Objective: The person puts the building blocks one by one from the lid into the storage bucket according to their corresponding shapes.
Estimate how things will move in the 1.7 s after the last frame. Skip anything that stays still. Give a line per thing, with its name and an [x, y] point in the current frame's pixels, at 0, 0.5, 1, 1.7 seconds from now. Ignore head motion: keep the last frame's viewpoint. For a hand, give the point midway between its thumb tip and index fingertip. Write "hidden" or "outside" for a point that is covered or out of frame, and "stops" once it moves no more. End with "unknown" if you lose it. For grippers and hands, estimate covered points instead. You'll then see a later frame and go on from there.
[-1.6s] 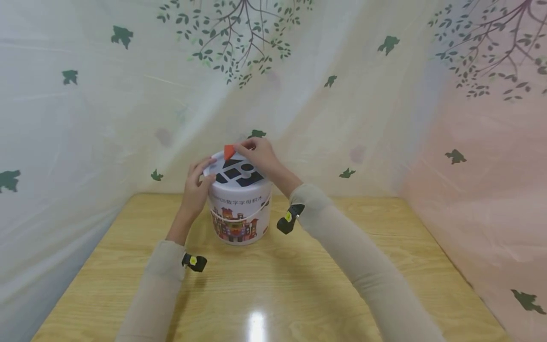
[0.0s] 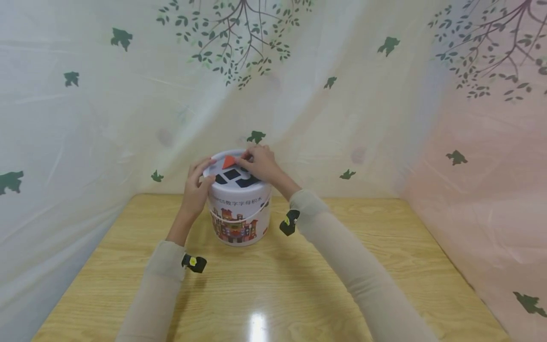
right hand: [239, 161] [240, 163] [241, 162] [245, 150]

